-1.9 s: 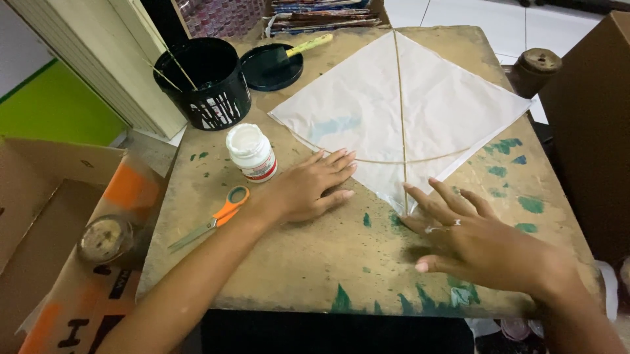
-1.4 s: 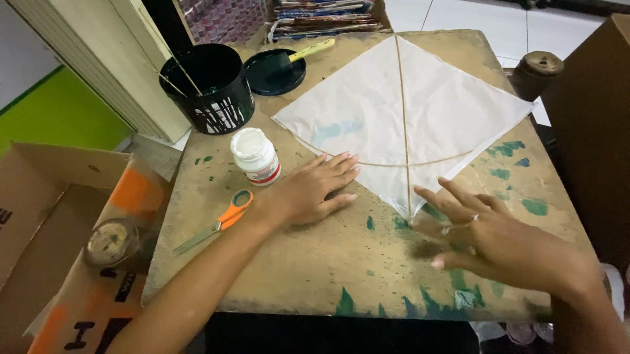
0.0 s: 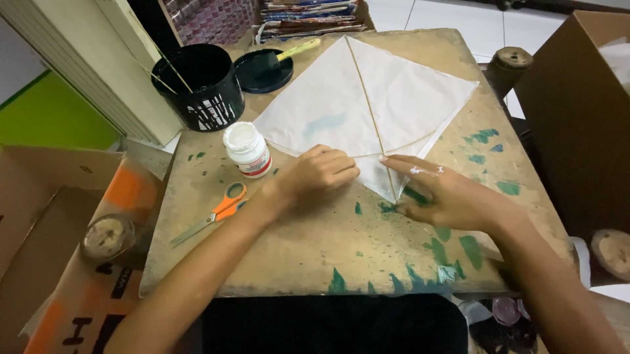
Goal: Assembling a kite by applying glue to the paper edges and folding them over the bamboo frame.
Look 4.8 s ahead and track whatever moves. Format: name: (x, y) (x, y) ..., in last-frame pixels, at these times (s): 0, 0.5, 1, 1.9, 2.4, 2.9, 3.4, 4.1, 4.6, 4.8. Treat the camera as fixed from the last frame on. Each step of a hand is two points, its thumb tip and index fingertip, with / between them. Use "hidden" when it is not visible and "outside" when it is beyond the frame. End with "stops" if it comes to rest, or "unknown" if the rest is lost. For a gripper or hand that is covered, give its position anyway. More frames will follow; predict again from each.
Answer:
white paper kite with bamboo frame: (368, 114) (368, 111) (371, 110) (372, 110) (371, 108) (370, 109) (370, 109) (372, 108) (377, 110) (380, 110)
left hand: (353, 176)/(351, 174) (352, 169)/(350, 171) (361, 172)/(361, 170) (362, 165)/(363, 165) (382, 183)/(387, 167) (386, 177)/(391, 160) (384, 175)/(390, 161) (392, 167)/(394, 147) (348, 170)/(352, 154) (348, 169)/(352, 153)
right hand: (407, 213)/(381, 163) (407, 208)/(390, 142) (415, 202)/(400, 134) (406, 195)/(405, 137) (408, 192)/(406, 138) (406, 192)/(404, 139) (408, 187)/(408, 141) (404, 194)/(406, 146) (418, 192)/(412, 140) (418, 193)/(411, 142)

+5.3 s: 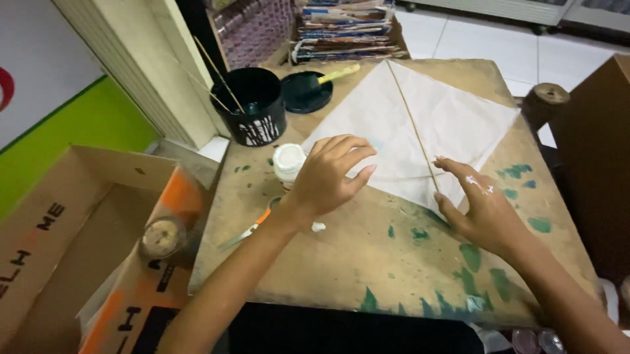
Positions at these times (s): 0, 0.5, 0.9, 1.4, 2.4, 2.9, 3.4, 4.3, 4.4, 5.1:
white glue jar with red label: (288, 165) (288, 165) (292, 168) (341, 164) (340, 174) (342, 176) (340, 179) (332, 181) (331, 182) (340, 184)
left hand: (371, 166)/(372, 156) (279, 158)/(274, 133) (295, 180)/(280, 145) (340, 186)/(343, 145) (345, 197)/(345, 158) (343, 196)/(347, 162) (340, 198)/(350, 170) (324, 188)/(340, 168) (325, 191)/(342, 168) (331, 191)/(347, 172)
right hand: (438, 199)/(438, 163) (334, 182)/(318, 148) (320, 185)/(305, 153) (367, 193)/(359, 163) (370, 205)/(354, 179) (368, 207)/(354, 186) (364, 210)/(353, 191) (358, 220)/(348, 197) (356, 220)/(347, 200) (361, 221)/(365, 219)

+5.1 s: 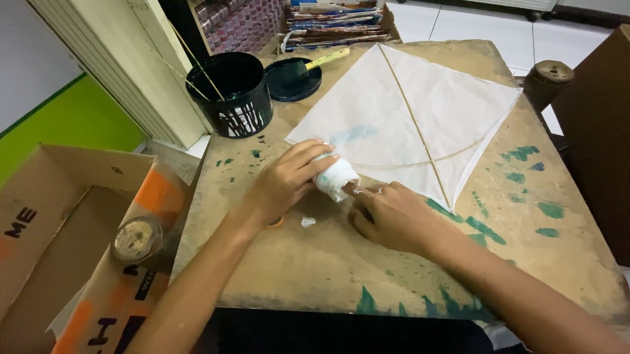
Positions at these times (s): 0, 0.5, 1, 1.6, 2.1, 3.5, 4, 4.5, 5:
white glue jar with red label: (333, 175) (328, 171) (328, 170) (317, 160) (320, 160) (292, 154) (266, 148) stops
left hand: (321, 182)/(338, 159) (319, 184)/(332, 152) (319, 187)/(331, 152) (317, 184)/(315, 139) (319, 180)/(319, 139) (292, 184)/(285, 136) (284, 159)/(294, 141) (345, 176)/(351, 158) (341, 189)/(348, 154)
right hand: (355, 214)/(360, 212) (353, 209)/(339, 184) (365, 204)/(343, 172) (370, 195)/(350, 163) (356, 204)/(339, 167) (368, 180)/(353, 156) (413, 164)/(396, 151) (410, 174)/(383, 167) (381, 189)/(366, 171)

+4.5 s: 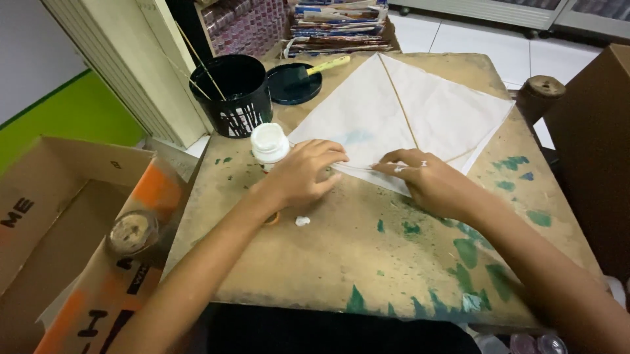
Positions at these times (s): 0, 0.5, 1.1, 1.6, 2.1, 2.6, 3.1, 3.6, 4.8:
left hand: (341, 177)/(347, 160) (337, 190)/(345, 157) (347, 198)/(348, 166) (346, 192)/(348, 166) stops
right hand: (404, 178)/(378, 171) (376, 191)/(362, 173) (366, 202)/(356, 171) (381, 200)/(373, 169) (383, 213)/(376, 188) (377, 212)/(362, 172) (414, 207)/(398, 183) (371, 208)/(357, 175) (417, 203)/(409, 173)

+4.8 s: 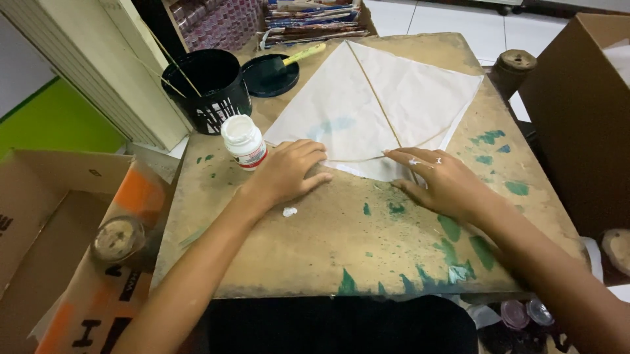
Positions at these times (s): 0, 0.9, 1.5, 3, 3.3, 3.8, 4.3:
left hand: (330, 178)/(325, 160) (357, 172)/(355, 163) (352, 161)/(357, 155) (371, 196)/(377, 174) (375, 201)/(383, 176) (377, 209)/(386, 179) (346, 185)/(355, 171)
right hand: (396, 185)/(387, 155) (398, 182)/(396, 142) (404, 174)/(401, 142) (403, 168)/(403, 135) (403, 170)/(401, 140) (404, 171)/(400, 141) (409, 171)/(404, 138)

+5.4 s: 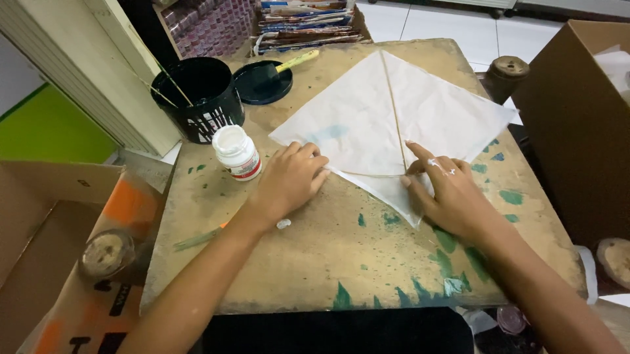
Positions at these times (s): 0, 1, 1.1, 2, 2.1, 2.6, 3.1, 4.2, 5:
white paper kite with bamboo frame: (394, 130) (435, 175) (434, 175) (419, 172) (418, 171) (421, 168) (397, 166) stops
white glue jar with red label: (236, 153) (236, 153) (236, 153) (236, 153) (236, 153) (236, 153) (236, 153) (284, 155) (288, 170)
left hand: (326, 169)/(326, 165) (316, 155)/(322, 143) (313, 149)/(317, 138) (303, 157)/(315, 148) (299, 157)/(314, 150) (301, 135)/(315, 122) (201, 133)/(202, 116) (275, 173)/(272, 131) (274, 188)/(278, 150)
right hand: (407, 182)/(406, 143) (397, 195)/(385, 166) (390, 193)/(379, 164) (339, 191)/(324, 167) (337, 192)/(323, 172) (345, 178)/(330, 151) (258, 158)/(241, 126) (303, 173)/(288, 143) (301, 195)/(293, 181)

